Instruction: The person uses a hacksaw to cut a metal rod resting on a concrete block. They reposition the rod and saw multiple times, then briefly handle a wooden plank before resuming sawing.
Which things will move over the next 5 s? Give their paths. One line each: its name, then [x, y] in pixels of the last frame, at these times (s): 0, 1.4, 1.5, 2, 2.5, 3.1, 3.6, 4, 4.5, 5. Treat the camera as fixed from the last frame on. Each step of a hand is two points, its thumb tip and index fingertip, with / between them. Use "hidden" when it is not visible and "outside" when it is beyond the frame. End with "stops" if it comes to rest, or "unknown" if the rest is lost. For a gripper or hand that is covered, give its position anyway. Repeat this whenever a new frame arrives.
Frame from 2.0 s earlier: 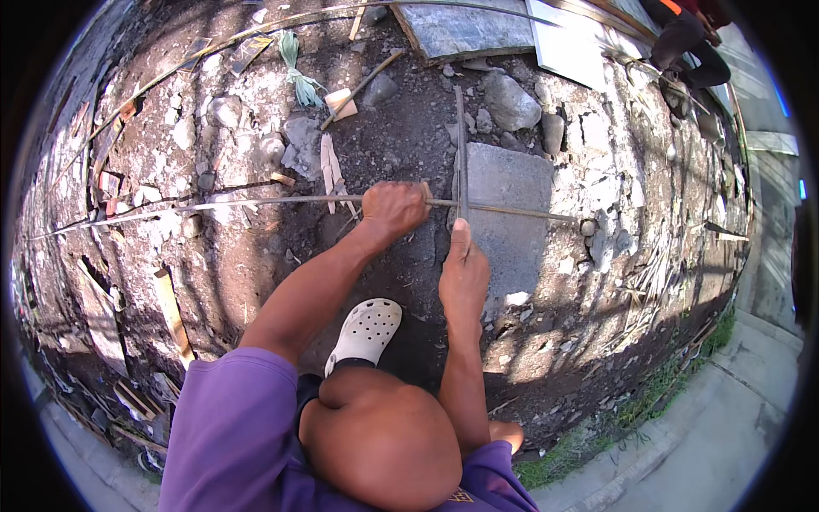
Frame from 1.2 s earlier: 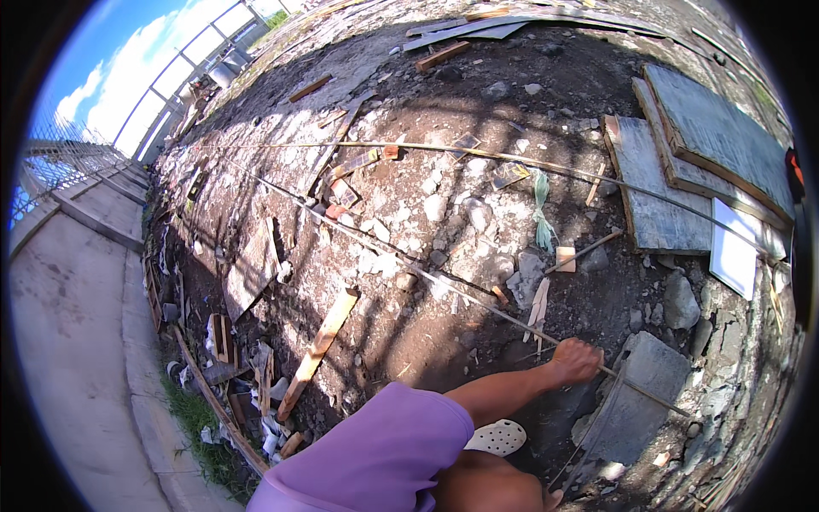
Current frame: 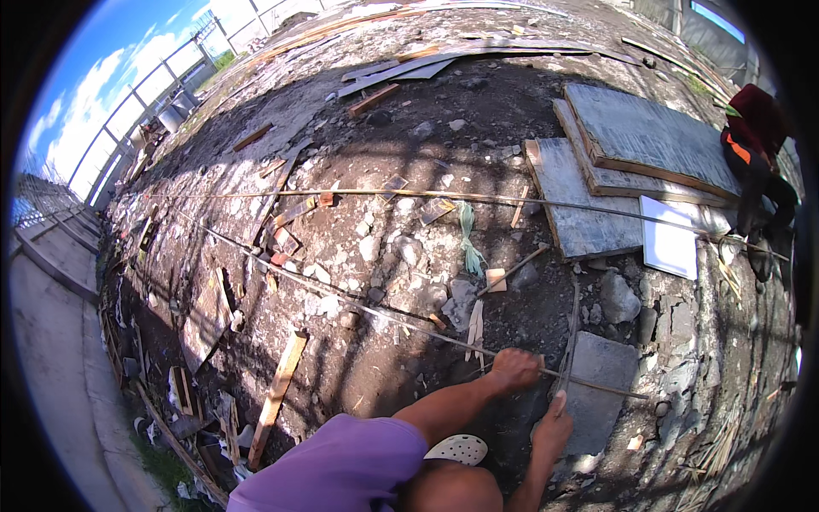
metal-framed hacksaw: [571, 343] [564, 399] [576, 376] [551, 424] [551, 429] [570, 356] [567, 374] [558, 400] [564, 377] [563, 370]
long steel rebar rod: [435, 334] [421, 323] [430, 330] [450, 342] [455, 343] [455, 343] [456, 343] [451, 354] [456, 336] [452, 332]
right hand: [558, 401]/[552, 414] [565, 443]/[549, 456] [562, 425]/[548, 442] [530, 477]/[510, 491] [529, 484]/[509, 496] [556, 409]/[542, 431] [551, 426]/[535, 447] [536, 461]/[517, 481] [543, 437]/[530, 454] [544, 430]/[529, 447]

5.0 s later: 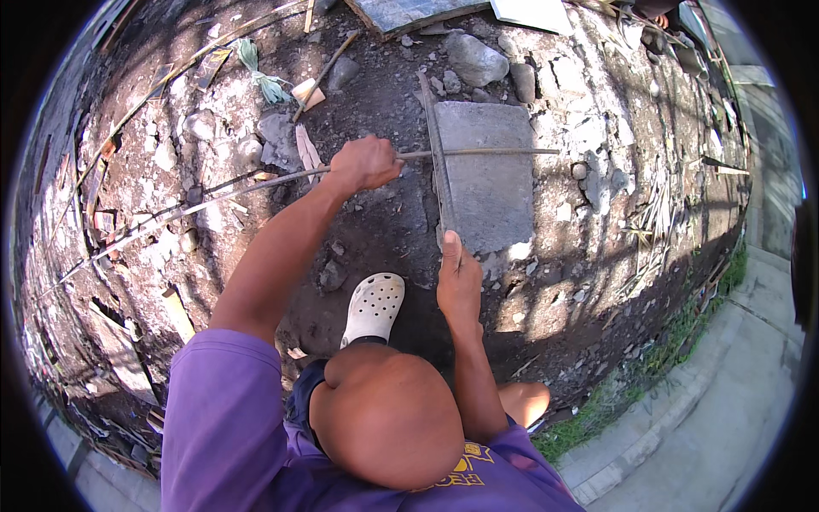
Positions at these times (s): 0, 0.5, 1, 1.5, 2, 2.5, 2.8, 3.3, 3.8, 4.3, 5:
metal-framed hacksaw: [438, 157] [459, 224] [443, 137] [442, 142] [438, 141] [442, 152] [452, 209] [452, 220] [452, 227] [453, 222] [451, 204]
left hand: [396, 164]/[381, 167] [399, 165]/[390, 162] [398, 164]/[385, 163] [400, 163]/[385, 164] [400, 165]/[386, 167] [399, 165]/[388, 166] [399, 165]/[386, 164] [405, 173]/[388, 167] [394, 167]/[381, 167] [417, 159]/[387, 191] [417, 167]/[383, 180]
right hand: [451, 239]/[445, 262] [472, 312]/[461, 340] [467, 213]/[460, 249] [457, 215]/[452, 250] [454, 218]/[454, 250] [459, 223]/[454, 255] [466, 292]/[456, 316] [465, 308]/[458, 330] [471, 314]/[464, 338] [466, 308]/[457, 340] [463, 292]/[457, 311]

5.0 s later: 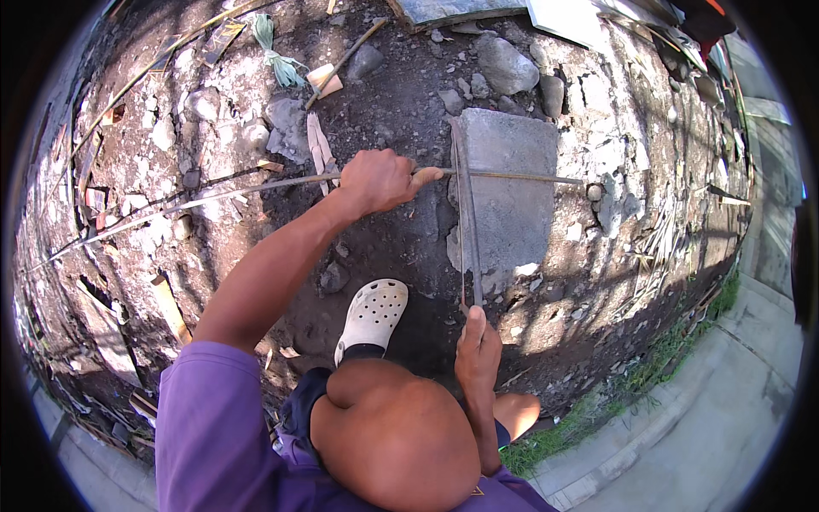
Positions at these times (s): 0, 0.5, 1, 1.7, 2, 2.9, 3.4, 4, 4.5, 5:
metal-framed hacksaw: [468, 218] [463, 195] [458, 167] [440, 218] [438, 217] [446, 216] [447, 217] [457, 228] [452, 168] [447, 168]
long steel rebar rod: [293, 182] [293, 182] [291, 191] [278, 190] [263, 188] [286, 186] [287, 185] [283, 184] [277, 184] [283, 183]
left hand: [438, 174]/[398, 182] [437, 176]/[400, 180] [436, 185]/[400, 184] [409, 181]/[381, 174] [407, 176]/[381, 174] [403, 177]/[382, 184] [400, 181]/[383, 182] [399, 175]/[384, 175] [399, 168]/[380, 174] [403, 172]/[388, 175]
right hand: [474, 312]/[463, 328] [471, 291]/[460, 306] [463, 254]/[455, 269] [451, 310]/[444, 332] [447, 305]/[437, 323] [452, 309]/[444, 330] [458, 308]/[446, 337] [463, 325]/[446, 348] [460, 249]/[449, 287] [462, 248]/[451, 286]

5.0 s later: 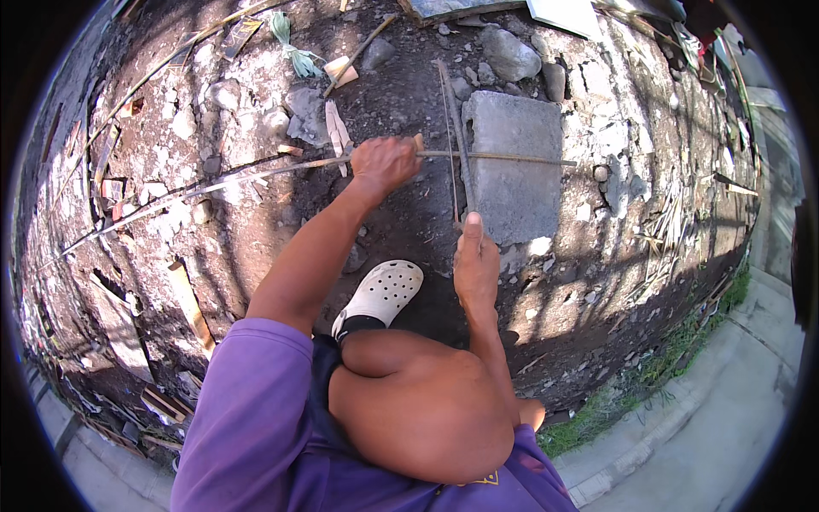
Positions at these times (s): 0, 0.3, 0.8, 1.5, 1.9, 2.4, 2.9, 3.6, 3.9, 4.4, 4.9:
metal-framed hacksaw: [459, 143] [461, 201] [461, 193] [464, 198] [466, 241] [468, 236] [468, 234] [455, 133] [466, 223] [469, 223] [465, 201]
left hand: [418, 153]/[403, 157] [416, 155]/[402, 161] [417, 158]/[400, 160] [415, 171]/[402, 167] [412, 175]/[402, 167] [416, 163]/[402, 166] [412, 173]/[402, 164] [413, 159]/[400, 155] [412, 168]/[400, 163] [412, 168]/[402, 161] [416, 155]/[402, 162]
right hand: [476, 217]/[467, 257] [471, 286]/[455, 311] [472, 277]/[458, 293] [477, 281]/[465, 314] [475, 327]/[461, 352] [476, 317]/[462, 343] [478, 316]/[468, 344] [457, 224]/[456, 255] [473, 300]/[465, 330] [473, 292]/[463, 324] [467, 274]/[458, 305]

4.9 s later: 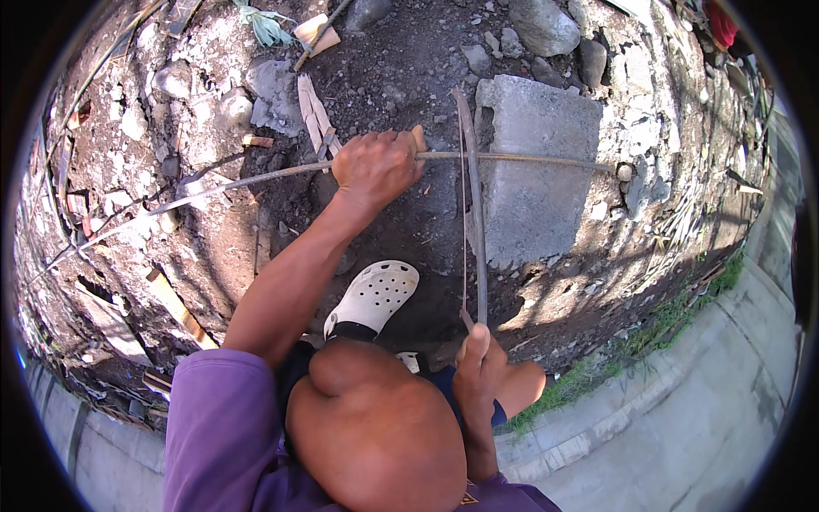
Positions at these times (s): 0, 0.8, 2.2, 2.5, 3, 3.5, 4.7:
metal-framed hacksaw: [475, 211] [472, 231] [471, 181] [472, 127] [464, 117] [469, 123] [489, 161]
left hand: [416, 145]/[397, 153] [411, 154]/[398, 148] [413, 154]/[397, 151] [415, 153]/[397, 154] [415, 151]/[398, 146] [416, 145]/[398, 143] [394, 158]/[386, 151]
right hand: [471, 306]/[458, 330] [473, 337]/[459, 353] [470, 305]/[454, 319] [475, 246]/[460, 276] [470, 243]/[461, 269] [468, 233]/[458, 258] [500, 274]/[475, 306]

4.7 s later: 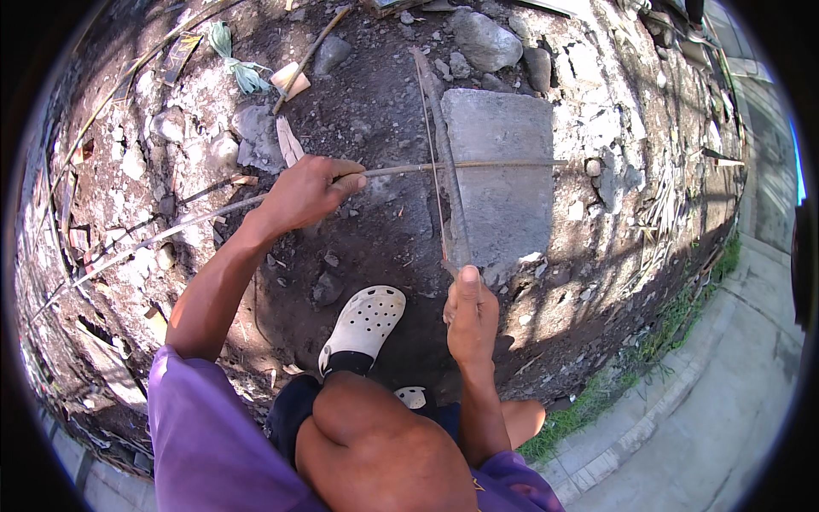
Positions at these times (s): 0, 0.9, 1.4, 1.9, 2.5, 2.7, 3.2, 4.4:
metal-framed hacksaw: [447, 166] [434, 159] [442, 223] [443, 257] [485, 143] [441, 126] [432, 132] [516, 159]
left hand: [363, 180]/[357, 177] [373, 176]/[361, 181] [390, 173]/[362, 181] [390, 174]/[362, 173] [389, 174]/[361, 173] [389, 175]/[360, 175] [390, 175]/[359, 176] [389, 183]/[358, 185]
right hand: [473, 270]/[457, 310] [453, 256]/[440, 294] [459, 318]/[448, 349] [456, 359]/[450, 382] [505, 264]/[475, 308] [464, 215]/[447, 263] [453, 218]/[437, 255] [510, 304]/[480, 339]

